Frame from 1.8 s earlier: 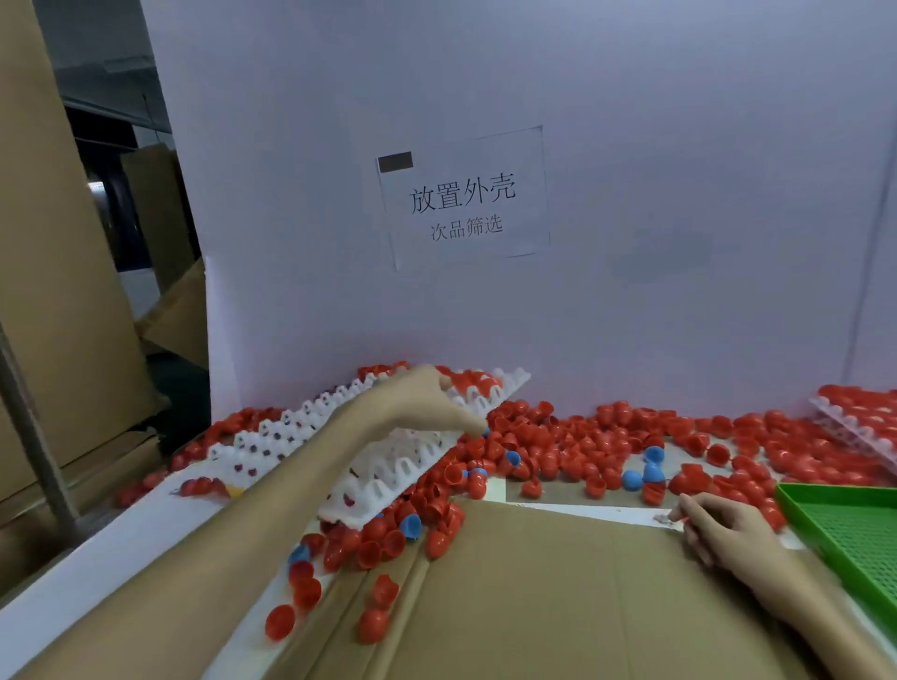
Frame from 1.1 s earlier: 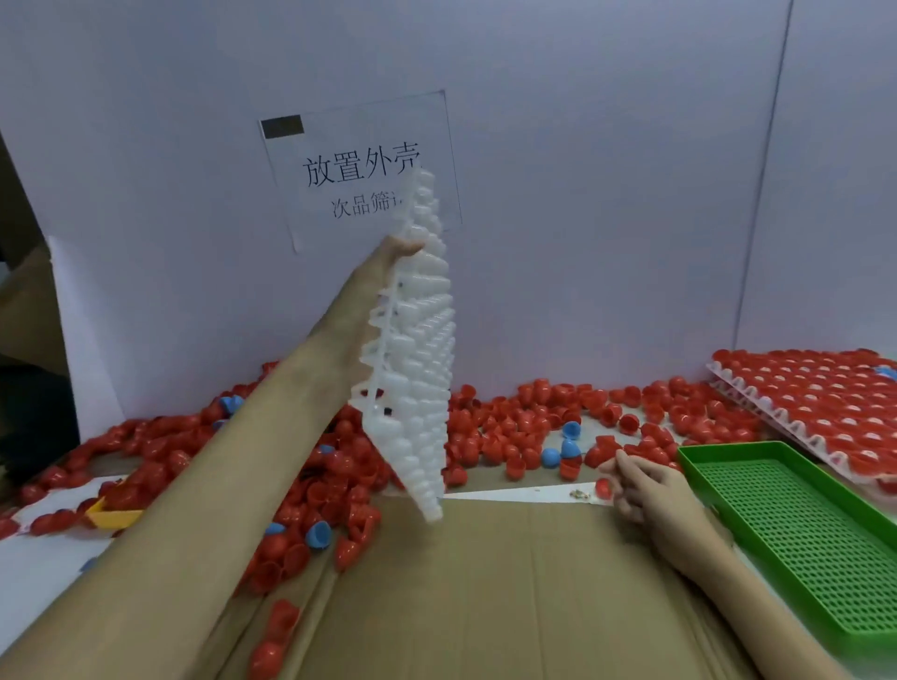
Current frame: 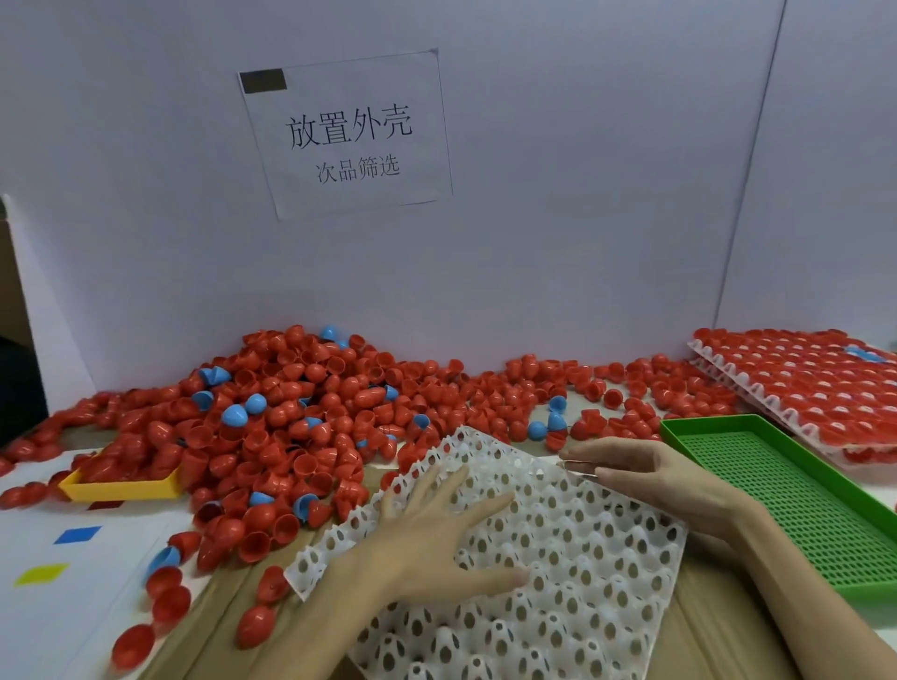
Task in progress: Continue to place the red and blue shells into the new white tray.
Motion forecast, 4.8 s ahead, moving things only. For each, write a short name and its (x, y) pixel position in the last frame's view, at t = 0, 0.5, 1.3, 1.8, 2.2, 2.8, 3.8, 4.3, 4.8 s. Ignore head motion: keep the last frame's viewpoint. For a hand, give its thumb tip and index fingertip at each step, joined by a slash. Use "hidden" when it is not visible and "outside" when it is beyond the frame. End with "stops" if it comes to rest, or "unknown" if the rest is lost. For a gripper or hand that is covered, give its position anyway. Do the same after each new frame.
white perforated egg tray: (505, 572) (524, 579) (516, 584) stops
red hinged plastic shell: hidden hidden hidden (391, 456) (410, 453) (410, 462) (404, 475) stops
red hinged plastic shell: hidden hidden hidden hidden hidden hidden (367, 428) (376, 429) (406, 446)
left hand: (526, 574)/(511, 486) (576, 585)/(512, 502) (392, 482)/(394, 468) (402, 472)/(408, 463) (413, 469)/(401, 448) (382, 437)/(380, 421) (348, 475)/(375, 449) (401, 436)/(389, 414) (401, 430)/(424, 431)
right hand: (593, 469)/(571, 451) (574, 468)/(566, 467) (574, 460)/(561, 462) (570, 438)/(546, 428) (441, 454)/(396, 433) (414, 454)/(406, 448) (373, 426)/(378, 425) (393, 421)/(395, 433) (438, 443)/(417, 436)

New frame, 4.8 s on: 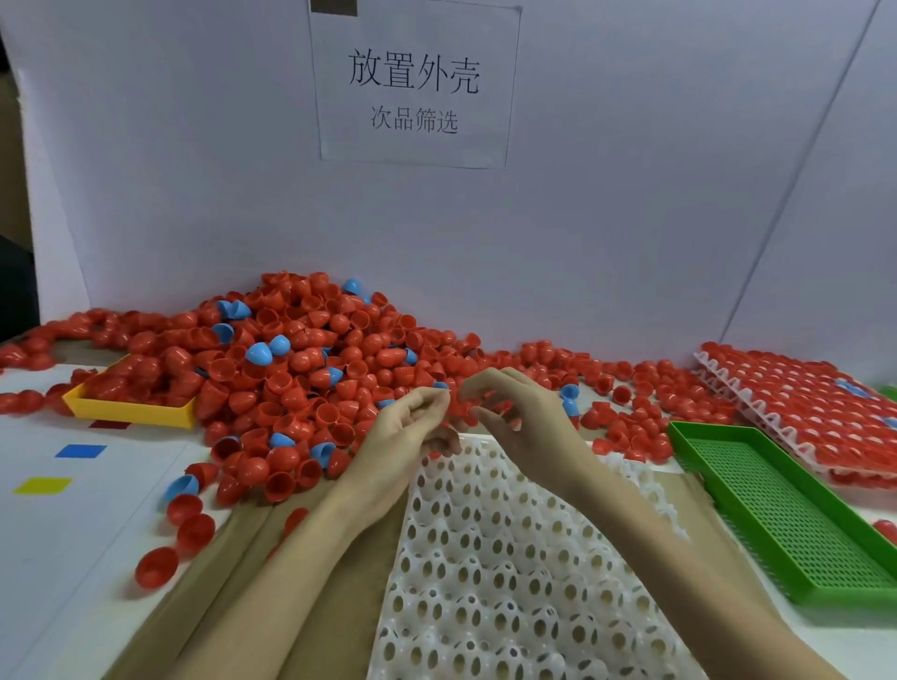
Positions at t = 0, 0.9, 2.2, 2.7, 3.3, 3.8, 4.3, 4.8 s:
red hinged plastic shell: (458, 408) (453, 440) stops
red hinged plastic shell: hidden hidden (562, 398) (494, 430) (485, 439) (490, 431) (480, 444) (480, 444)
left hand: (447, 392)/(465, 397) (435, 431)/(435, 411) (454, 421)/(458, 412) (490, 422)/(494, 414) (471, 406)/(475, 403) (555, 545)/(504, 531) (555, 530)/(510, 532) (512, 516)/(481, 528)
right hand: (478, 411)/(461, 400) (466, 437)/(456, 428) (571, 386)/(560, 386) (517, 425)/(504, 420) (500, 444)/(490, 429) (500, 425)/(493, 420) (476, 425)/(481, 426) (401, 359)/(389, 334)

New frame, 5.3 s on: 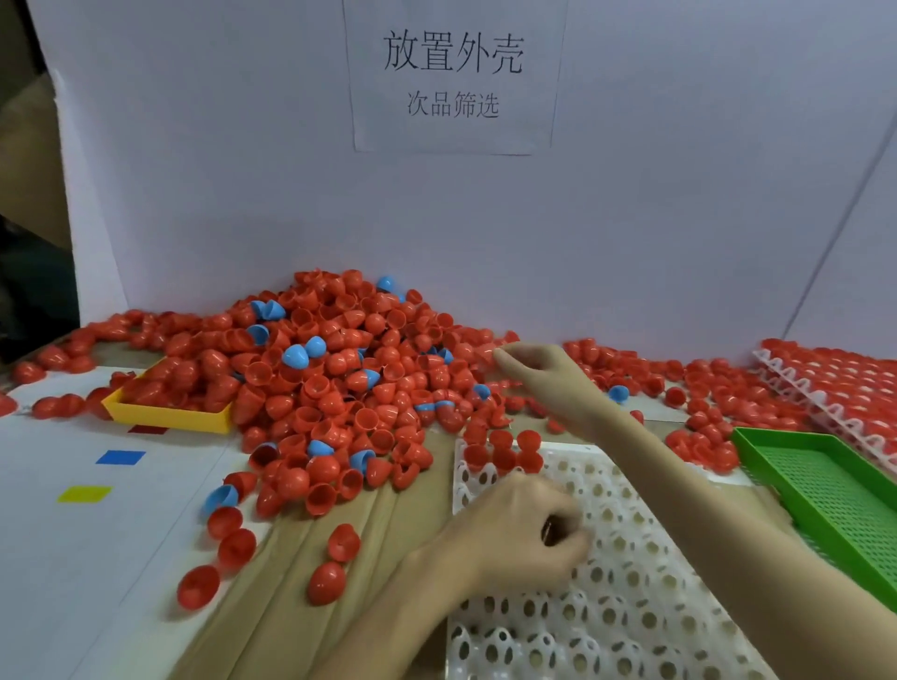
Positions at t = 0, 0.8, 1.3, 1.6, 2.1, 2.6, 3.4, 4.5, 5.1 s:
red hinged plastic shell: (488, 358) (582, 471) (563, 495) (587, 446) (566, 459) (561, 449) stops
red hinged plastic shell: hidden hidden hidden hidden hidden (526, 365) (562, 392) (582, 451) (582, 451)
left hand: (584, 524)/(549, 549) (556, 456)/(551, 454) (547, 467)/(550, 463) (500, 401)/(507, 419) (538, 467)/(519, 443) (550, 472)/(527, 463) (540, 472)/(520, 472) (539, 471)/(516, 478) (417, 429)/(411, 415)
right hand: (495, 352)/(481, 360) (592, 478)/(578, 451) (565, 497)/(551, 470) (594, 441)/(581, 434) (560, 453)/(558, 445) (531, 363)/(534, 355) (568, 393)/(570, 398) (604, 454)/(581, 453) (612, 436)/(590, 442)

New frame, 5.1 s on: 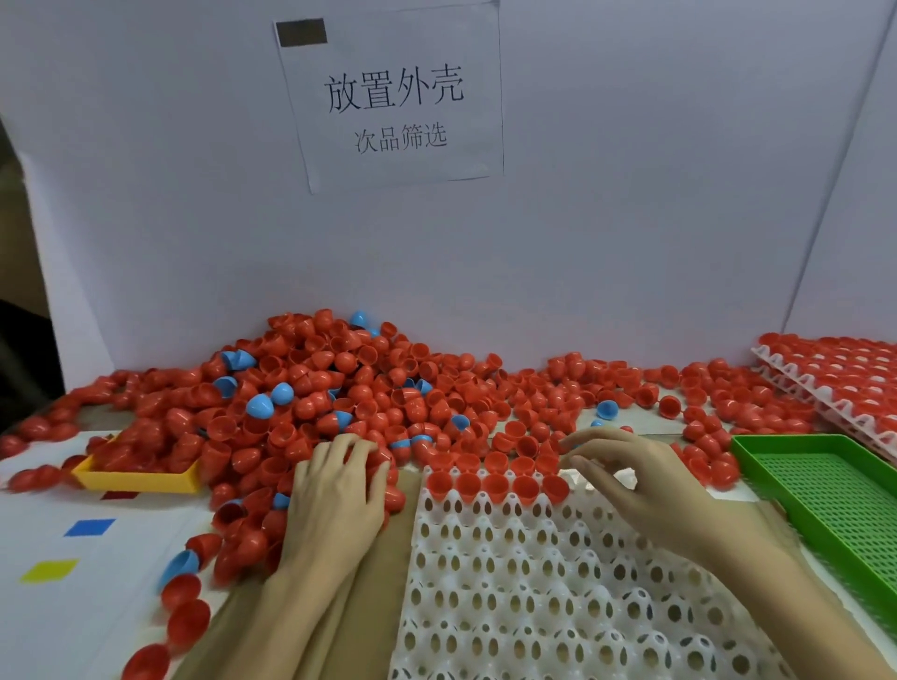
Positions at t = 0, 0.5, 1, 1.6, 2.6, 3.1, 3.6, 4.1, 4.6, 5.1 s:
red hinged plastic shell: hidden hidden hidden (398, 378) (545, 442) (540, 447) (538, 458) (547, 451) (626, 439) (545, 478)
red plastic shell: hidden hidden hidden hidden (559, 487) (569, 517) stops
left hand: (381, 469)/(376, 455) (356, 362)/(362, 327) (343, 391)/(377, 370) (408, 395)/(398, 387) (545, 480)/(537, 472) (544, 485)/(535, 479) (559, 512)/(548, 499) (559, 506)/(556, 493) (517, 486)/(513, 469) (535, 484)/(532, 441)
right hand: (577, 461)/(558, 468) (584, 453)/(569, 453) (582, 455)/(567, 458) (578, 454)/(564, 459) (579, 445)/(568, 425) (574, 457)/(557, 428) (556, 486)/(544, 423) (556, 483)/(544, 454) (634, 439)/(621, 397) (567, 488)/(542, 470)

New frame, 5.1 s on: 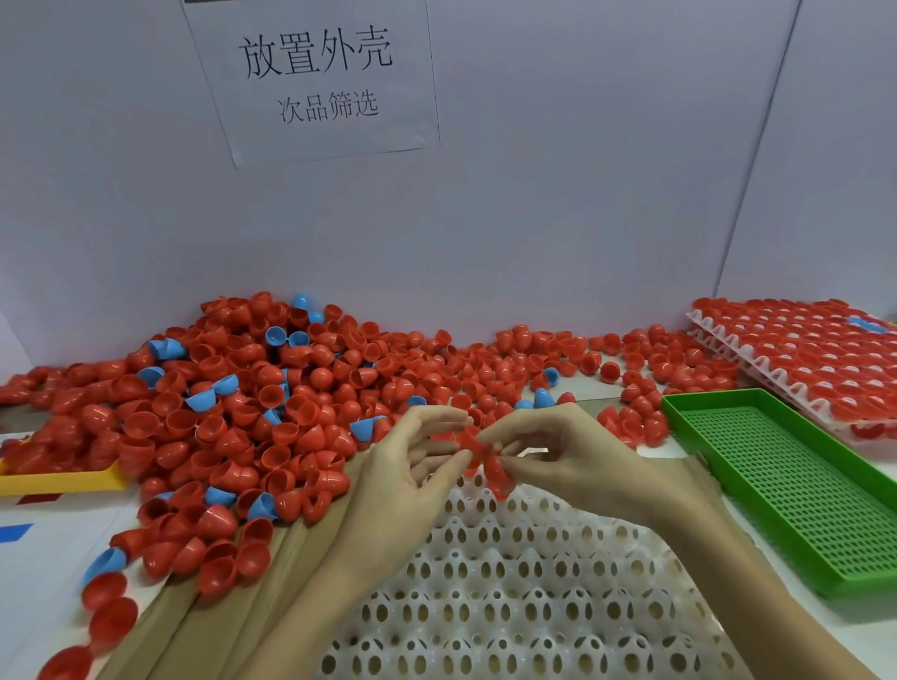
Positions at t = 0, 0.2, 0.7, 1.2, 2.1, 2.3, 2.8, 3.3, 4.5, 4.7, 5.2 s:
red hinged plastic shell: (481, 449) (531, 427) (523, 450) stops
red hinged plastic shell: hidden hidden hidden hidden (536, 362) (530, 350) (483, 449) (485, 473) (551, 446) stops
left hand: (468, 455)/(464, 414) (496, 482)/(497, 450) (500, 509)/(512, 502) (362, 442)/(348, 416) (366, 435)/(367, 443) (368, 432)/(369, 435) (483, 457)/(483, 434) (518, 504)/(497, 443) (443, 386)/(445, 419) (320, 336)/(311, 331) (272, 350)/(284, 320)
right hand: (502, 456)/(477, 441) (532, 425)/(521, 411) (526, 446)/(517, 444) (565, 407)/(549, 408) (553, 374)/(530, 362) (526, 347)/(526, 338) (490, 444)/(478, 447) (494, 469)/(488, 451) (571, 420)/(554, 409) (565, 427)/(547, 418) (567, 424)/(548, 423)

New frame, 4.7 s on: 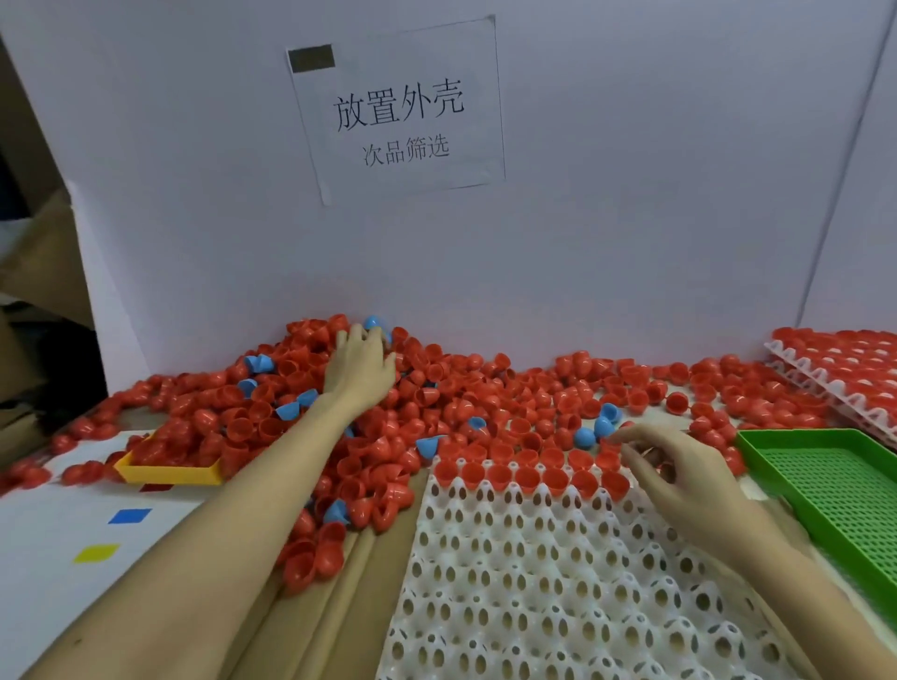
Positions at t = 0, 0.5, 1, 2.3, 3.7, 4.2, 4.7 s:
red hinged plastic shell: hidden hidden (420, 414) (642, 459) (648, 473) stops
red hinged plastic shell: hidden hidden hidden hidden (372, 437) (543, 477) (612, 451)
left hand: (390, 355)/(382, 350) (345, 365)/(357, 339) (434, 437)/(426, 402) (539, 524)/(545, 485) (386, 440)/(386, 435) (534, 500)/(514, 441) (519, 492)/(507, 445)
right hand: (628, 454)/(610, 444) (630, 452)/(611, 450) (632, 452)/(610, 453) (633, 480)/(637, 448) (644, 441)/(634, 444) (583, 477)/(555, 434) (633, 440)/(622, 439)

